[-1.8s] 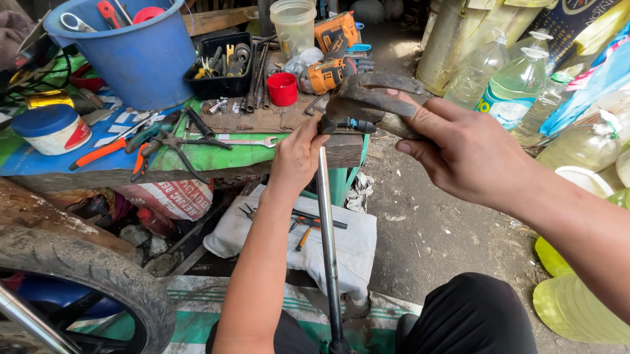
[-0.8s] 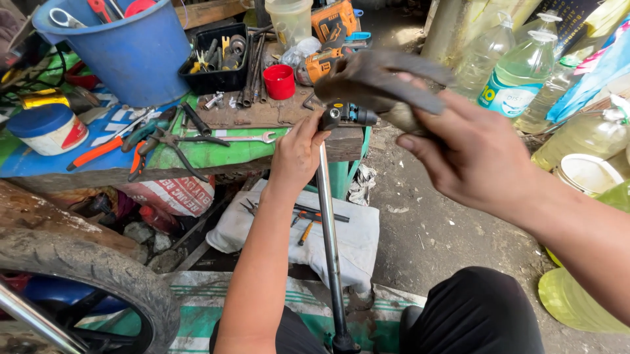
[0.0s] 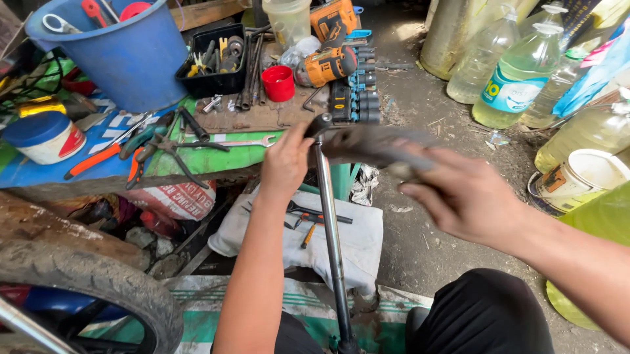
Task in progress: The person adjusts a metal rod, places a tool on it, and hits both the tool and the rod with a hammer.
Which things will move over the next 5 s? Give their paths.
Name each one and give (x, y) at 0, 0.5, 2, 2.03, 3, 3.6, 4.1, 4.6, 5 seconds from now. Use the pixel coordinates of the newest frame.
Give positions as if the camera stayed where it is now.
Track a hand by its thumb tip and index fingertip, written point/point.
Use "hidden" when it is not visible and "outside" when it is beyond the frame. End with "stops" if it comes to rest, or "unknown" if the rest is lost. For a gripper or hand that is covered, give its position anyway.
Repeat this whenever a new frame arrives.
claw hammer with wooden handle: (396, 162) (407, 147) (406, 113) (417, 110) (393, 161) (425, 136) (406, 117) (396, 152) (379, 227)
long chrome and black metal rod: (333, 239) (323, 237) (319, 235) (318, 235) (317, 234) (315, 234) (311, 230) (314, 235) (314, 235)
black-handled driver tool: (318, 126) (299, 123) (322, 113) (321, 113) (316, 111) (315, 113) (318, 118) (268, 125) (243, 181)
left hand: (311, 139)/(310, 124) (297, 136)/(292, 109) (318, 123)/(319, 101) (317, 123)/(319, 101) (312, 124)/(312, 102) (308, 127)/(310, 104) (313, 131)/(315, 107) (273, 129)/(270, 112) (253, 185)/(255, 180)
right hand: (397, 187)/(385, 151) (403, 164)/(412, 129) (406, 137)/(408, 109) (416, 135)/(422, 105) (396, 176)/(391, 146) (422, 154)/(427, 116) (404, 143)/(411, 116) (396, 170)/(394, 142) (350, 243)/(350, 243)

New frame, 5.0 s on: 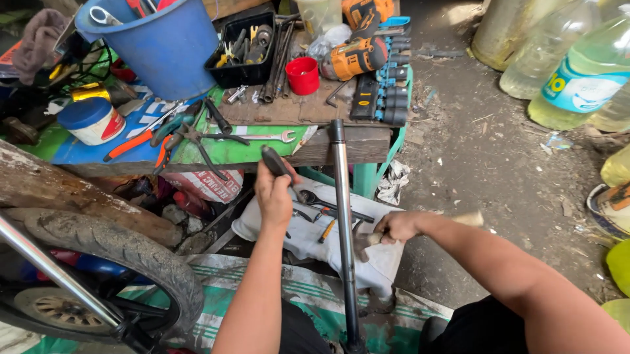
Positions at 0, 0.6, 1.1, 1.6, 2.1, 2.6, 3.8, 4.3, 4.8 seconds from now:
claw hammer with wooden handle: (413, 228) (404, 244) (387, 247) hidden hidden hidden (387, 235) (443, 201) (466, 127)
long chrome and black metal rod: (345, 231) (345, 231) (348, 232) (352, 231) (353, 230) (355, 222) (359, 221) (368, 213) (360, 213)
black-handled driver tool: (280, 169) (318, 192) (324, 183) (332, 174) (311, 178) (270, 193) (285, 193) stops
left hand: (289, 174)/(291, 169) (343, 200)/(329, 195) (354, 195)/(337, 192) (362, 187)/(338, 182) (323, 189)/(321, 193) (279, 189)/(278, 203) (373, 160)/(369, 158) (380, 147)/(370, 137) (366, 133)/(363, 117)
right hand: (381, 241)/(381, 241) (379, 254)/(370, 242) (378, 237)/(372, 235) (339, 236)/(336, 228) (340, 235)/(341, 229) (342, 230)/(345, 226) (397, 245)/(401, 235) (413, 213)/(421, 212) (458, 150)/(468, 130)

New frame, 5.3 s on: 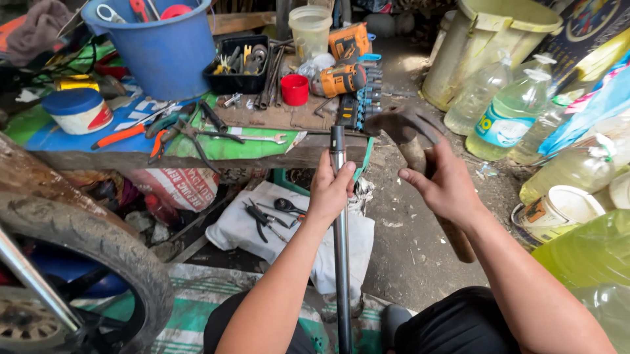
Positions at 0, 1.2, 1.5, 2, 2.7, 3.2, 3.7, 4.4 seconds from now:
claw hammer with wooden handle: (417, 162) (407, 163) (402, 151) (397, 159) (382, 170) (385, 172) (388, 168) (389, 159)
long chrome and black metal rod: (341, 241) (337, 243) (337, 243) (328, 244) (335, 245) stops
left hand: (352, 163)/(348, 157) (347, 167)/(344, 160) (348, 166)/(343, 160) (331, 166)/(325, 176) (346, 172)/(337, 150) (344, 174)/(342, 156) stops
right hand: (406, 173)/(421, 135) (394, 171)/(401, 163) (394, 159)/(398, 151) (390, 167)/(394, 150) (375, 182)/(378, 161) (379, 177)/(380, 169) (382, 176)/(385, 169) (382, 169)/(390, 143)

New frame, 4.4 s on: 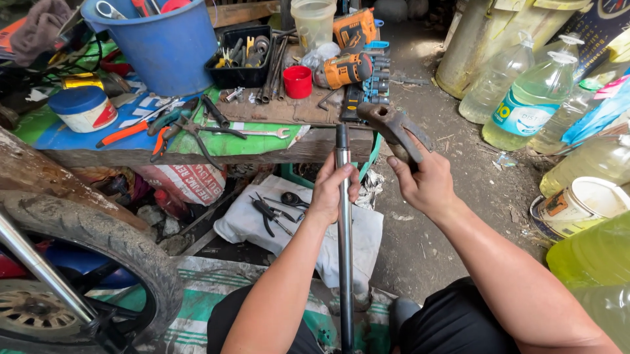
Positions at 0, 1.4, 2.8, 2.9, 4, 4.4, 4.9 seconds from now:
claw hammer with wooden handle: (401, 149) (378, 153) (389, 168) (389, 183) (439, 229) stops
long chrome and black metal rod: (345, 239) (336, 246) (335, 244) (337, 245) (337, 237) (337, 235) (327, 230)
left hand: (352, 164)/(350, 148) (341, 181)/(346, 168) (341, 171)/(327, 165) (342, 171)/(328, 165) (346, 161)/(325, 161) (345, 160)/(322, 166) (258, 218)/(255, 222)
right hand: (393, 159)/(402, 132) (373, 166)/(376, 143) (385, 179)/(390, 170) (385, 197)/(389, 190) (407, 240)/(404, 241) (410, 241)/(408, 241) (412, 236)/(412, 236)

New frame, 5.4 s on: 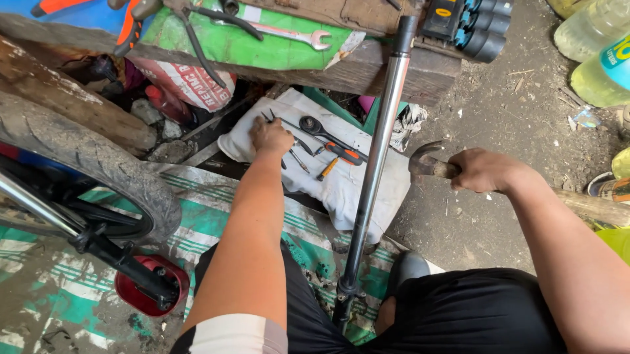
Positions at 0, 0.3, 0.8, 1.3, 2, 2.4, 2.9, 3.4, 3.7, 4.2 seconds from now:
claw hammer with wooden handle: (492, 180) (493, 177) (505, 174) (513, 159) (550, 109) outside outside (568, 104) (568, 98) (574, 107)
black-handled driver tool: (291, 154) (291, 144) (360, 168) outside outside outside (581, 53) (570, 43) (554, 46) (534, 44)
left hand: (289, 134)/(280, 125) (276, 124)/(259, 109) (328, 117)/(333, 89) outside (464, 40)/outside (471, 51)/(491, 19) (461, 51)/(488, 10) (457, 46)/(483, 1) (457, 51)/(482, 6) (455, 54)/(480, 5)
right hand: (452, 186)/(458, 186) (449, 181)/(458, 185) (464, 170)/(471, 171) (479, 155)/(484, 155) (527, 126)/(548, 103) (617, 148)/outside (557, 123)/(583, 123) (532, 117)/(562, 126) (532, 110)/(561, 124) (534, 118)/(560, 139)

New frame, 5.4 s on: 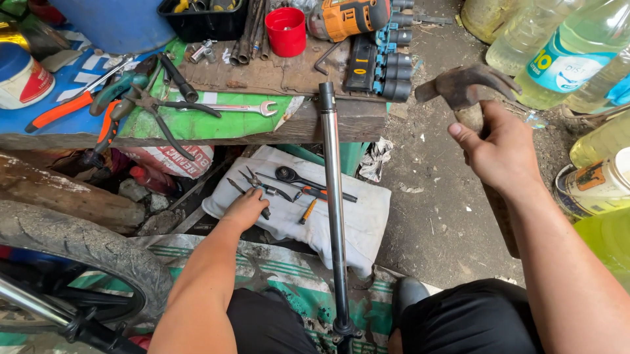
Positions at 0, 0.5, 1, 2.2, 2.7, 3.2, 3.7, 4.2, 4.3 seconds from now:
claw hammer with wooden handle: (477, 138) (481, 143) (476, 143) (494, 149) (479, 144) (477, 137) (471, 130) (466, 125) (478, 116)
black-handled driver tool: (251, 200) (252, 200) (252, 202) (250, 198) (250, 200) (267, 148) (341, 42) (341, 58) (343, 62)
left hand: (247, 209)/(264, 206) (258, 203)/(266, 194) (348, 189)/(337, 183) (244, 207)/(260, 201) (248, 207)/(261, 203) (265, 153)/(264, 130) (333, 53)/(327, 14) (331, 67)/(328, 34) (334, 73)/(332, 39)
right hand: (452, 128)/(468, 130) (454, 126)/(475, 133) (451, 124)/(465, 129) (468, 123)/(478, 125) (453, 123)/(463, 123) (452, 114)/(467, 121) (446, 115)/(455, 115) (450, 115)/(460, 108) (460, 110)/(474, 85)

